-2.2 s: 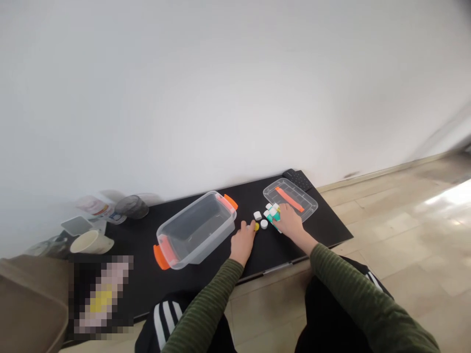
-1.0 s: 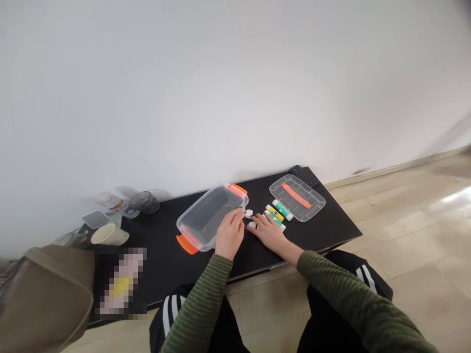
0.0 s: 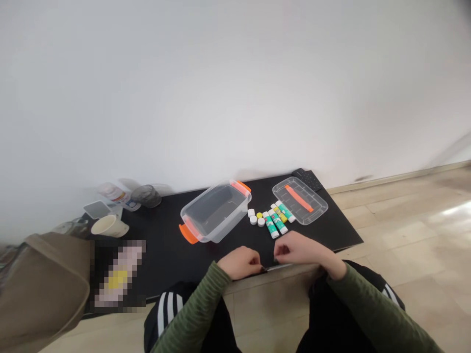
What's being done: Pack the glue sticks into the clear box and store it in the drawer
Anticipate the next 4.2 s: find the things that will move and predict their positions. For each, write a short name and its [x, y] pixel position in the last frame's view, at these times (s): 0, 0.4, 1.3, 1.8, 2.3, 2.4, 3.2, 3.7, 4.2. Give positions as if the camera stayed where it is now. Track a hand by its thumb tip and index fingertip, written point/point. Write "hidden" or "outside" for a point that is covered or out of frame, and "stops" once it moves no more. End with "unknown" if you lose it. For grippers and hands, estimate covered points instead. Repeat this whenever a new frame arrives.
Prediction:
left hand: [263, 268]/[260, 271] [204, 282]/[224, 309] [241, 214]/[244, 236] [252, 224]/[254, 218] [252, 227]/[251, 224] [252, 227]/[252, 224] [254, 223]/[253, 219] [258, 226]/[257, 222] [258, 227]/[259, 222]
right hand: [277, 259]/[276, 259] [411, 343]/[346, 324] [284, 211]/[287, 236] [269, 225]/[274, 226] [269, 227]/[275, 228] [271, 226]/[278, 229] [274, 238]/[275, 232] [275, 238]/[273, 230] [270, 240]/[268, 238]

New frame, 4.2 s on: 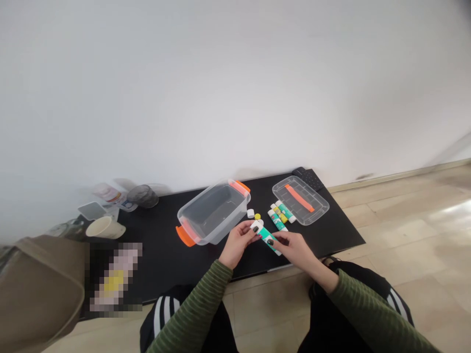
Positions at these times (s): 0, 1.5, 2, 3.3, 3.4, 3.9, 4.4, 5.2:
green glue stick: [268, 238] [263, 230] stops
green glue stick: [277, 222] [274, 218] [275, 222] [267, 236] [268, 235] [271, 237] [273, 227] [270, 227]
white glue cap: hidden [255, 232] [256, 228] [254, 226] [254, 226] [254, 228] [266, 215] [266, 216]
yellow glue cap: [258, 217] [258, 217] [258, 217] [258, 217] [258, 217] [258, 217] [255, 218] [251, 226]
right hand: [270, 242]/[268, 240] [275, 223]/[276, 221] [277, 226]/[281, 224] [271, 238]/[268, 228] [271, 239]/[268, 229] [271, 241]/[267, 232] [274, 231]/[275, 233] [277, 221]/[278, 222]

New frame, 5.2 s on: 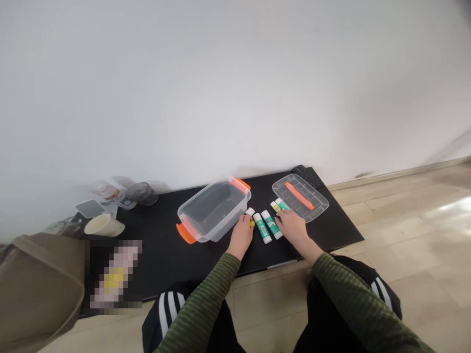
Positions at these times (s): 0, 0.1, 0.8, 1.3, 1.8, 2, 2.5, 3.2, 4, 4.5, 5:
green glue stick: [283, 206] [283, 206] [283, 206] [283, 206] [283, 206] [283, 206] [283, 206] [283, 206] [283, 206] [279, 215] [278, 215]
yellow glue stick: [277, 209] [278, 209] [276, 210] [269, 225] [268, 226] [269, 226] [268, 231] [283, 213] [285, 212] [290, 213] [290, 213]
yellow glue cap: [252, 224] [251, 222] [249, 218] [251, 217] [256, 221] [257, 221] [258, 225] [277, 205] [281, 207] stops
left hand: [251, 226]/[255, 222] [250, 226]/[254, 220] [252, 217]/[251, 216] [250, 215]/[252, 216] [255, 220]/[256, 216] [257, 221]/[257, 217] [261, 224]/[262, 219] [252, 219]/[257, 209] [253, 225]/[256, 215] [251, 225]/[253, 221] [254, 224]/[255, 217]
right hand: [277, 218]/[278, 219] [280, 215]/[280, 215] [279, 216]/[281, 217] [273, 229]/[271, 223] [273, 229]/[270, 223] [274, 230]/[269, 223] [273, 238]/[269, 235] [285, 220]/[286, 218] [288, 216]/[289, 215] [281, 219]/[282, 219] [281, 220]/[282, 218]

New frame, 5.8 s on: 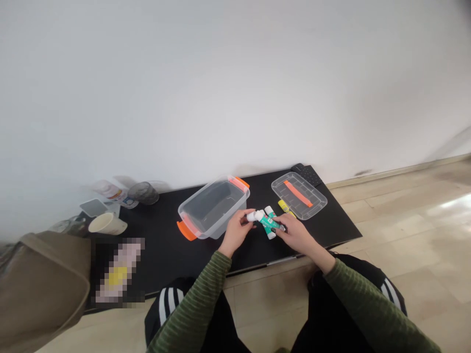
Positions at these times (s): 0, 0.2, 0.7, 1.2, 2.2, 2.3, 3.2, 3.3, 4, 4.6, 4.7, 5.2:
clear plastic box with orange latches: [213, 208] [213, 208] [213, 208] [213, 208] [213, 208] [213, 208] [223, 225] [228, 228] [227, 234] [227, 232] stops
green glue stick: [272, 215] [272, 215] [272, 215] [272, 215] [272, 215] [272, 215] [272, 215] [272, 215] [272, 215] [269, 226] [269, 226] [245, 232]
green glue stick: [269, 222] [271, 220] [273, 221] [274, 224] [270, 239] [269, 239] [189, 274] [191, 263] [156, 300] [162, 305] [163, 303] [165, 299]
white glue cap: [269, 210] [269, 210] [269, 210] [269, 210] [269, 210] [269, 210] [269, 210] [269, 210] [269, 210] [268, 209] [268, 209] [256, 199]
white glue cap: [251, 217] [253, 220] [256, 221] [255, 221] [255, 225] [254, 225] [221, 222] [212, 224] [196, 241] stops
left hand: [254, 223]/[255, 212] [256, 227]/[256, 214] [257, 225]/[257, 212] [257, 227]/[257, 215] [255, 228]/[257, 216] [253, 228]/[256, 216] [196, 240]/[190, 226] [198, 244]/[192, 228] stops
right hand: [275, 229]/[271, 221] [280, 226]/[273, 217] [281, 224]/[272, 218] [279, 229]/[271, 220] [268, 237]/[263, 236] [267, 238]/[263, 238] [225, 243]/[227, 234] [219, 243]/[221, 236] [225, 238]/[222, 236] [277, 222]/[279, 220] [276, 222]/[279, 221] [261, 226]/[262, 218]

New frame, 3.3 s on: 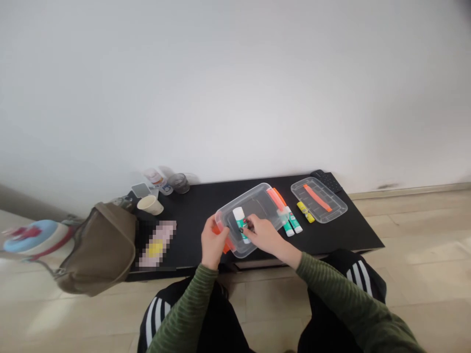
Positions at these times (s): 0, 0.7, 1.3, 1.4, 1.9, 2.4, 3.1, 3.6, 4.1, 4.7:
clear plastic box with orange latches: [250, 220] [250, 225] [250, 223] [250, 223] [249, 221] [252, 223] [251, 223] [252, 224] [253, 223] [259, 228]
green glue stick: [287, 226] [287, 226] [287, 226] [287, 226] [287, 226] [287, 226] [287, 226] [283, 221] [305, 214] [257, 225]
green glue stick: [294, 222] [294, 222] [292, 218] [293, 217] [283, 208] [243, 227] [242, 232] [243, 231] stops
green glue stick: [243, 226] [233, 236] [234, 237] [234, 237] [235, 236] [237, 239] [236, 239] [237, 238] stops
white glue cap: [281, 213] [281, 213] [281, 213] [281, 213] [281, 213] [281, 213] [281, 213] [278, 212] [310, 203] [253, 215]
white glue cap: [288, 211] [288, 211] [287, 209] [287, 209] [279, 195] [236, 219] [235, 221] [236, 221] [236, 221] [242, 221]
white glue cap: [238, 213] [225, 225] [226, 226] [226, 225] [226, 225] [227, 226] [227, 227] [229, 226] [229, 227] [233, 225]
left hand: [226, 228]/[222, 215] [229, 231]/[221, 218] [228, 230]/[220, 217] [227, 229]/[220, 217] [228, 230]/[221, 217] [230, 231]/[221, 217] [229, 231]/[221, 218] [228, 232]/[221, 219] [230, 231]/[223, 219] [234, 236]/[228, 218]
right hand: [244, 230]/[245, 225] [250, 226]/[246, 225] [295, 222]/[297, 220] [294, 222]/[297, 222] [283, 219]/[283, 213] [246, 233]/[250, 230] [292, 211]/[286, 212] [283, 223]/[286, 224] [301, 215]/[302, 213] [258, 227]/[261, 225]

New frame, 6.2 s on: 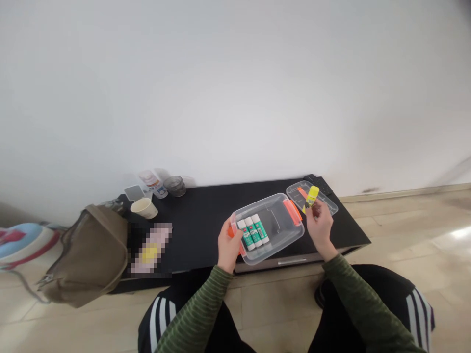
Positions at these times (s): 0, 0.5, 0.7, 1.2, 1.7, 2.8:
clear plastic box with orange latches: [266, 228] [272, 231] [272, 230] [271, 224] [271, 220] [276, 218]
clear lid with orange handle: [312, 199] [312, 199] [312, 199] [312, 201] [313, 199] [278, 212]
green glue stick: [261, 229] [267, 229] [268, 229] [271, 228] [273, 226] [278, 223]
green glue stick: [254, 232] [260, 232] [260, 232] [262, 230] [262, 228] [263, 226]
green glue stick: [247, 236] [252, 236] [252, 236] [253, 233] [253, 230] [255, 227]
yellow glue stick: [310, 200] [275, 224] [276, 227] [282, 226] [283, 224] [286, 217]
white glue cap: [255, 219] [262, 217] [264, 217] [266, 217] [269, 217] hidden
white glue cap: [249, 222] [255, 221] [256, 221] [258, 219] [258, 219] hidden
white glue cap: [241, 225] [247, 224] [248, 223] [249, 222] [251, 221] hidden
yellow glue cap: [313, 192] [271, 217] [272, 218] [277, 218] [278, 219] [283, 216]
left hand: [241, 232]/[237, 217] [246, 233]/[242, 216] [246, 232]/[242, 215] [246, 222]/[243, 212] [247, 215]/[245, 209] [247, 205]/[248, 205]
right hand: [306, 210]/[309, 203] [277, 228]/[280, 227] [278, 231]/[279, 231] [315, 215]/[314, 213] [317, 214]/[313, 215] [300, 184]/[298, 191]

